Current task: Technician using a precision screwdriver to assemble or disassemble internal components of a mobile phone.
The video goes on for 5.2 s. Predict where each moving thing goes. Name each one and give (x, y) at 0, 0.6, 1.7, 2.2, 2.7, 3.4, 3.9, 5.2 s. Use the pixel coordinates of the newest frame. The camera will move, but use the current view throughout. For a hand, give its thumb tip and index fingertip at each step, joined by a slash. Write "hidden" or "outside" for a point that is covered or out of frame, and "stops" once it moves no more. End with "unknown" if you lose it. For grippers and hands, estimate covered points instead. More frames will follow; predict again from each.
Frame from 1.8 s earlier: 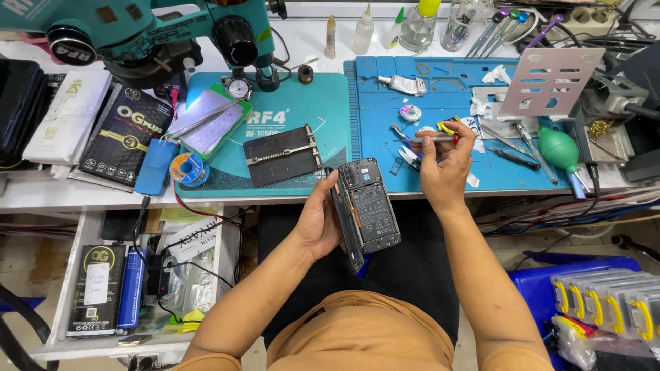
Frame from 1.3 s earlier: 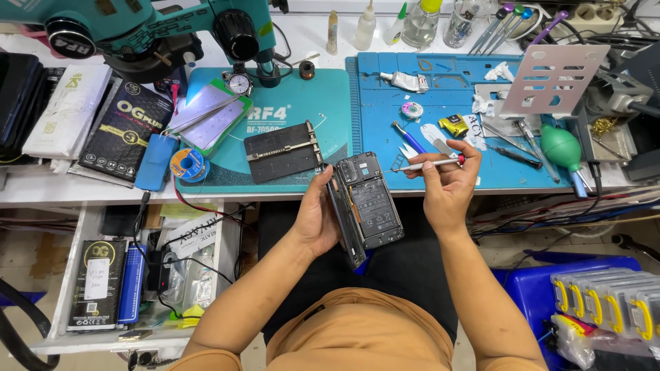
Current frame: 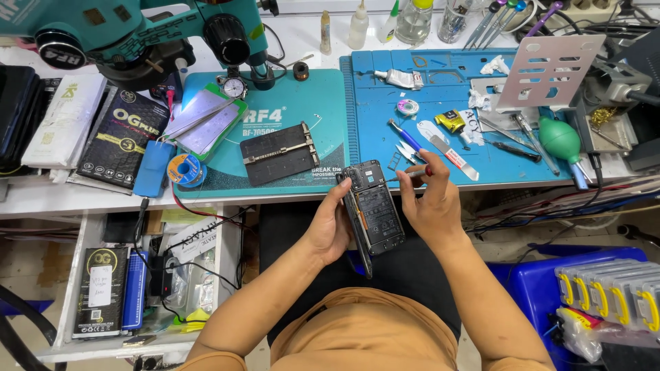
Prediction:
opened black smartphone with back cover: (370, 211) (372, 213) (364, 208) (360, 204) stops
silver precision screwdriver with red cap: (412, 175) (406, 171) (430, 142) (422, 142) (412, 162) (399, 168) (397, 170) (411, 174)
left hand: (345, 180)/(369, 190) (343, 180)/(369, 190) (331, 171)/(356, 179) (326, 166)/(353, 173) stops
right hand: (404, 172)/(424, 151) (403, 164)/(406, 144) (424, 141)/(441, 131) (418, 140)/(432, 133) (408, 158)/(429, 145) (394, 163)/(414, 149) (388, 169)/(410, 151) (407, 170)/(391, 175)

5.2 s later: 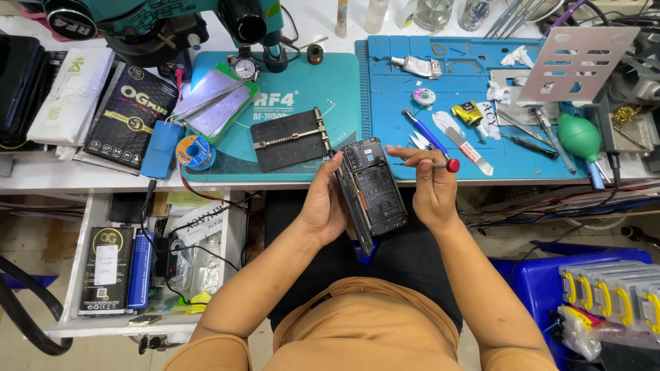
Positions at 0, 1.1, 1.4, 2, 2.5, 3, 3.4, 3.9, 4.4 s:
silver precision screwdriver with red cap: (429, 165) (414, 164) (411, 166) (400, 161) (403, 162) (399, 161) (398, 162) (434, 139) (436, 133)
left hand: (339, 154)/(367, 161) (342, 150)/(369, 159) (344, 151)/(370, 159) (353, 160)/(377, 170) stops
right hand: (426, 160)/(407, 164) (405, 157)/(394, 163) (398, 159)/(391, 163) (404, 159)/(410, 129) (404, 157)/(405, 136) (398, 159)/(407, 131) (398, 160)/(406, 135) (429, 135)/(444, 131) (432, 130)/(445, 130)

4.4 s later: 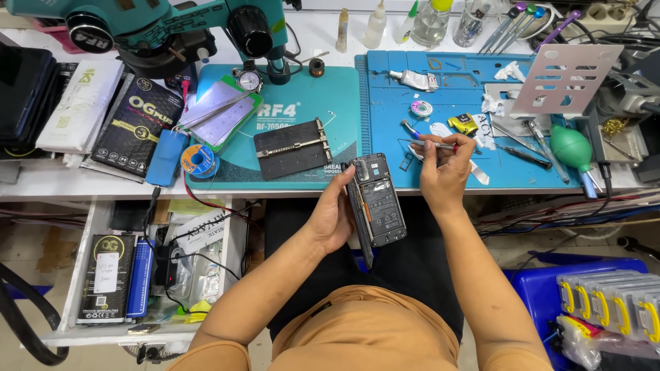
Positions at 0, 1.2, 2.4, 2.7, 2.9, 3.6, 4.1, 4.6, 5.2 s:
opened black smartphone with back cover: (375, 204) (375, 204) (375, 204) (375, 204) (375, 204) (382, 213) (393, 223) stops
silver precision screwdriver with red cap: (433, 144) (425, 155) (424, 155) (424, 156) (423, 156) (411, 154) (414, 163) stops
left hand: (352, 168)/(374, 179) (352, 167)/(375, 176) (351, 168)/(375, 177) (351, 168)/(375, 177) (351, 168)/(375, 178) (359, 176)/(382, 189) (371, 181)/(394, 195) stops
right hand: (429, 141)/(442, 142) (428, 147)/(445, 141) (425, 148)/(442, 142) (424, 149)/(442, 143) (422, 151)/(441, 144) (410, 151)/(422, 124) (410, 158)/(408, 138) stops

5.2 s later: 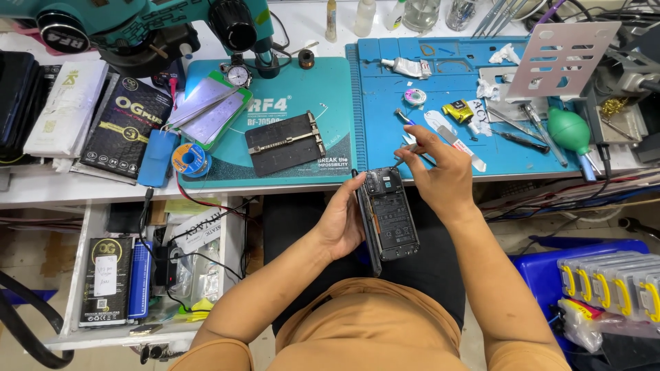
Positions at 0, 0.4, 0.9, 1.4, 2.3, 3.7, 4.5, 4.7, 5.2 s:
opened black smartphone with back cover: (388, 216) (387, 216) (387, 215) (387, 216) (374, 200) stops
silver precision screwdriver with red cap: (408, 155) (417, 151) (421, 151) (421, 151) (432, 161) (406, 171) (386, 215) (381, 226) (397, 200)
left hand: (362, 173)/(385, 186) (363, 175)/(385, 188) (362, 175)/(385, 187) (362, 174)/(385, 187) (343, 165)/(367, 175) (347, 168)/(376, 179) (341, 167)/(371, 179) stops
right hand: (403, 150)/(404, 127) (412, 152)/(429, 117) (416, 152)/(436, 117) (415, 151)/(437, 117) (419, 158)/(461, 130) (392, 169)/(435, 140) (361, 202)/(354, 187) (362, 210)/(348, 198) (390, 192)/(366, 184)

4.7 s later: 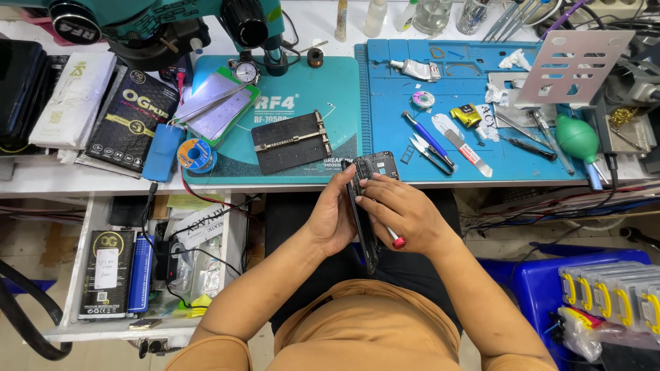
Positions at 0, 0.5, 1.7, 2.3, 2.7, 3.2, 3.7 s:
opened black smartphone with back cover: (377, 206) (378, 204) (379, 208) (379, 208) (379, 203) (399, 160) (392, 148)
silver precision screwdriver with red cap: (388, 228) (405, 202) (433, 184) (425, 182) (426, 176) (443, 130) (432, 120)
left hand: (351, 166)/(381, 180) (350, 168)/(376, 181) (365, 183)/(374, 186) (368, 178)/(373, 182) (370, 173)/(373, 177) (389, 121)/(398, 129) (380, 118)/(391, 120)
right hand: (369, 212)/(354, 199) (398, 194)/(373, 185) (418, 172)/(419, 174) (416, 171)/(416, 173) (415, 163)/(416, 167) (435, 114)/(432, 121) (420, 105)/(409, 114)

